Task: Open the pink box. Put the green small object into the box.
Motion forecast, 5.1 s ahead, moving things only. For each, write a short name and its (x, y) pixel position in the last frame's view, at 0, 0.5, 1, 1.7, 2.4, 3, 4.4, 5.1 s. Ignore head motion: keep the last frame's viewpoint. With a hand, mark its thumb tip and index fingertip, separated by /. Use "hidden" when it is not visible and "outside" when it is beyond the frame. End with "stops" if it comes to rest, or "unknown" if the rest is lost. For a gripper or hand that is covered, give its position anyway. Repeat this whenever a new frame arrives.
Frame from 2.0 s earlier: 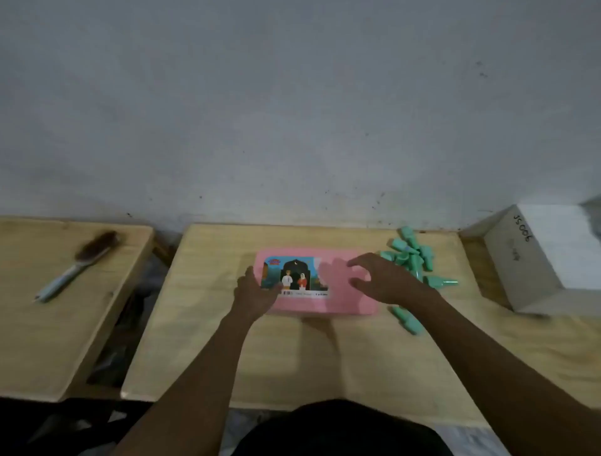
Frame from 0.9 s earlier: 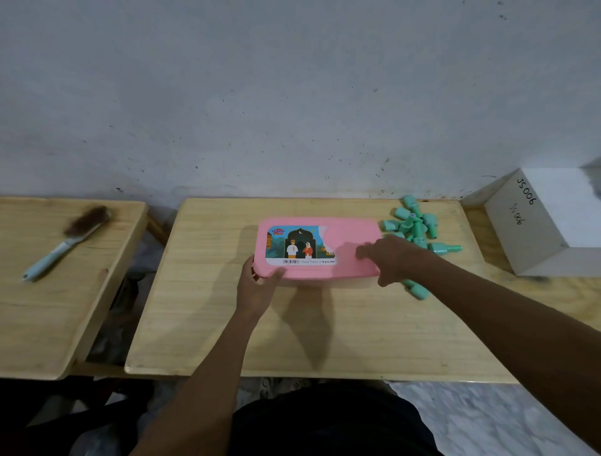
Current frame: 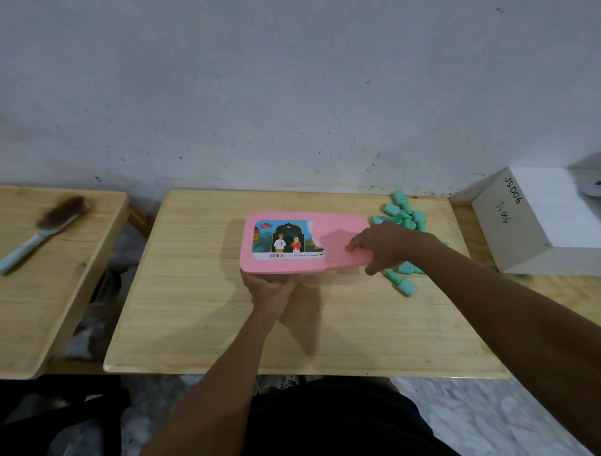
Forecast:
pink box lid with picture label: (308, 243) (309, 205) (267, 223) (212, 270) stops
slim gold and red cosmetic carton: hidden (310, 252) (309, 251) (309, 250) (299, 252) stops
small green bottle: (402, 284) (402, 284) (402, 284) (402, 284) (402, 284) hidden (413, 285) (386, 249)
small green bottle: (409, 268) (409, 268) (409, 268) (409, 268) (409, 268) hidden (414, 263) (351, 228)
left hand: (306, 275)/(252, 258) (300, 273)/(247, 262) (239, 225)/(247, 219) (179, 267)/(189, 260) (246, 241)/(246, 242) (278, 222)/(276, 216) (423, 263)/(418, 256) (357, 217)/(352, 221)
right hand: (363, 268)/(343, 243) (354, 193)/(351, 190) (256, 255)/(246, 241) (299, 258)/(304, 249) (297, 250)/(296, 250) (377, 254)/(373, 244) (418, 288)/(414, 283) (383, 255)/(384, 242)

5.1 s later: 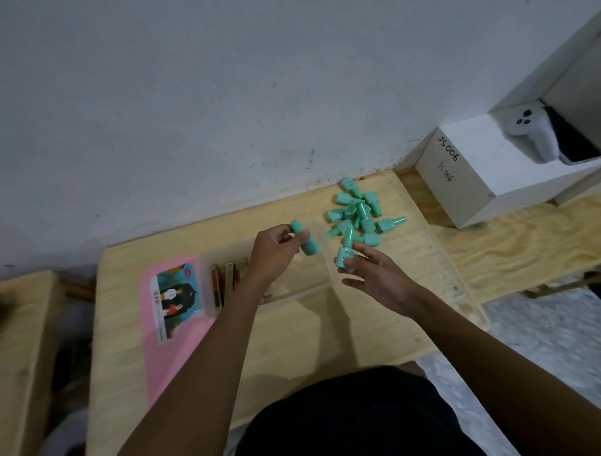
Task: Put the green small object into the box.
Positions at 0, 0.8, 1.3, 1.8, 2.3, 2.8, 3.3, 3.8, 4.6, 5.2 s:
small green bottle: (346, 250) (312, 232) stops
small green bottle: (305, 240) (280, 252) (285, 239) (294, 238) stops
small green bottle: (390, 225) (390, 225) (390, 225) (390, 225) (390, 225) (390, 225) (390, 225) (385, 225) (378, 218) (316, 242)
small green bottle: (349, 211) (349, 211) (349, 211) (349, 211) (349, 211) (349, 211) (349, 211) (350, 205) (338, 202) (282, 248)
left hand: (307, 229)/(304, 232) (279, 241)/(274, 245) (294, 239)/(288, 242) (299, 238)/(295, 237) (299, 237)/(294, 234) (298, 238)/(291, 236) (337, 211)/(328, 206) (358, 202)/(349, 197) (333, 189)/(332, 191) (279, 242)/(275, 234)
right hand: (344, 260)/(342, 243) (309, 234)/(312, 227) (310, 235)/(312, 225) (313, 237)/(316, 228) (313, 234)/(313, 225) (318, 231)/(320, 222) (398, 243)/(399, 235) (400, 227)/(392, 215) (393, 198)/(392, 218) (315, 236)/(322, 234)

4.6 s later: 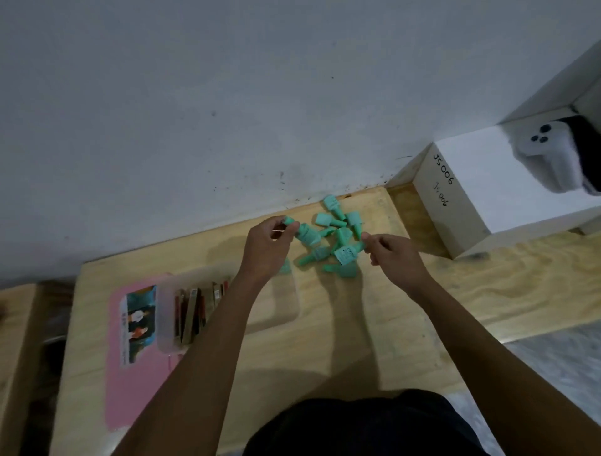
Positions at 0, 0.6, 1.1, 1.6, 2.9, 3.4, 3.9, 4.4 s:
small green bottle: (349, 252) (278, 278) (278, 273) stops
small green bottle: (304, 233) (238, 285) (255, 282) (261, 274) stops
small green bottle: (343, 270) (343, 270) (343, 270) (343, 270) (343, 270) (342, 268) (321, 262) (251, 280)
small green bottle: (344, 247) (344, 247) (344, 247) (344, 247) (344, 247) (340, 239) (355, 237) (296, 279)
left hand: (295, 222)/(295, 223) (232, 279)/(231, 268) (256, 282)/(255, 270) (264, 276)/(260, 265) (338, 267)/(336, 253) (328, 275)/(330, 270) (317, 255)/(310, 260) (242, 274)/(239, 289)
right hand: (364, 233)/(365, 253) (273, 273)/(284, 269) (278, 271)/(286, 262) (280, 270)/(286, 258) (357, 247)/(357, 245) (333, 235)/(339, 229) (358, 223)/(362, 229) (298, 266)/(305, 273)

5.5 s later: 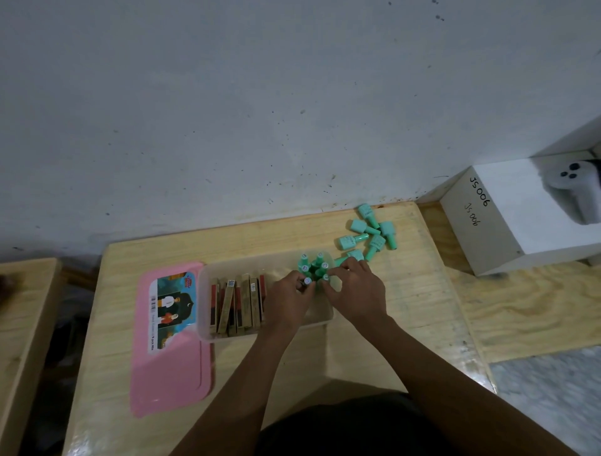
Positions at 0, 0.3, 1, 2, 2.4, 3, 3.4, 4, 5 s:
small green bottle: (350, 258) (350, 258) (350, 258) (350, 258) (355, 256) (359, 240) (328, 251) (303, 296) (310, 289)
small green bottle: (375, 246) (375, 246) (375, 246) (375, 246) (377, 242) (391, 249) (378, 255) (327, 288) (323, 284)
left hand: (314, 282)/(307, 281) (314, 282)/(309, 276) (309, 284)/(306, 274) (357, 251)/(347, 245) (347, 257)/(340, 249) (360, 239)/(352, 234) (325, 245)/(323, 238) (301, 294)/(300, 281) (313, 291)/(312, 281)
right hand: (325, 283)/(332, 275) (327, 282)/(333, 275) (328, 278)/(331, 270) (385, 262)/(383, 264) (370, 247)/(374, 261) (400, 249)/(397, 248) (391, 251)/(392, 238) (332, 289)/(330, 281) (331, 289)/(331, 279)

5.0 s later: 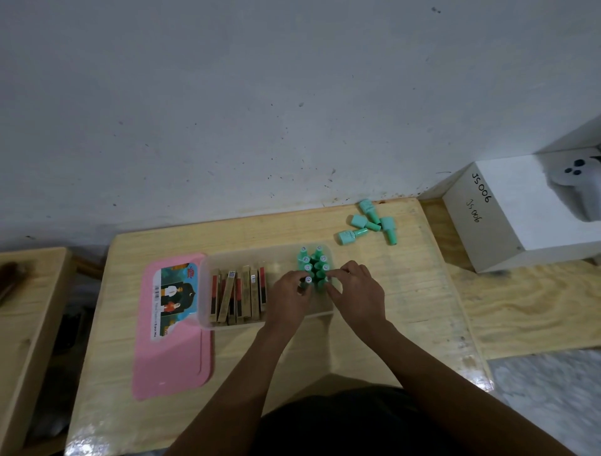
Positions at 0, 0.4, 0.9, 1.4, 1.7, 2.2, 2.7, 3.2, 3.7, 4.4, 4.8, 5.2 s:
small green bottle: (351, 236) (351, 236) (351, 236) (351, 236) (351, 236) (355, 239) (365, 231) (315, 255) (305, 285) (306, 289) (308, 289) (311, 289)
small green bottle: (389, 228) (389, 228) (389, 228) (389, 228) (389, 228) (389, 228) (388, 229) (350, 271) (324, 288) stops
left hand: (311, 283)/(311, 274) (310, 284)/(311, 273) (314, 284)/(309, 273) (354, 245)/(351, 237) (368, 240)/(356, 222) (364, 235)/(358, 230) (368, 214)/(363, 219) (313, 241)/(310, 243) (308, 277)/(300, 276) (312, 294)/(308, 286) (312, 297)/(311, 288) (314, 298)/(313, 291)
right hand: (329, 282)/(329, 272) (327, 281)/(330, 272) (335, 278)/(340, 269) (418, 266)/(417, 264) (401, 251)/(405, 245) (391, 234)/(397, 234) (409, 228)/(403, 232) (363, 262)/(362, 264) (324, 280)/(334, 284) (326, 291)/(335, 290) (325, 288)/(332, 286) (325, 286)/(333, 287)

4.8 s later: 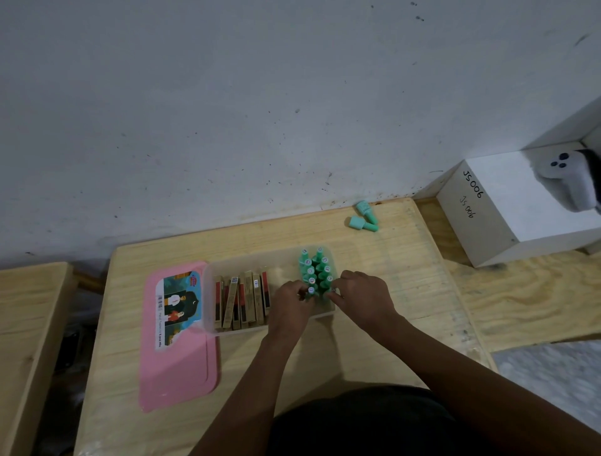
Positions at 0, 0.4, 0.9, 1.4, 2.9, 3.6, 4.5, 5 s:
small green bottle: (362, 224) (362, 224) (362, 224) (362, 224) (339, 220) (314, 294) (311, 302) (315, 301)
small green bottle: (366, 211) (366, 211) (366, 211) (366, 211) (372, 220) (337, 293) (328, 299) (327, 298)
left hand: (315, 298)/(314, 290) (317, 300)/(315, 292) (321, 297)/(314, 288) (365, 243)/(358, 236) (341, 211)/(342, 214) (315, 288)/(313, 281) (317, 308)/(319, 300) (318, 304)/(316, 297)
right hand: (328, 289)/(334, 287) (328, 287)/(335, 287) (339, 272)/(345, 273) (394, 228)/(392, 230) (384, 213)/(380, 212) (341, 292)/(338, 282) (340, 291)/(336, 294) (338, 290)/(334, 292)

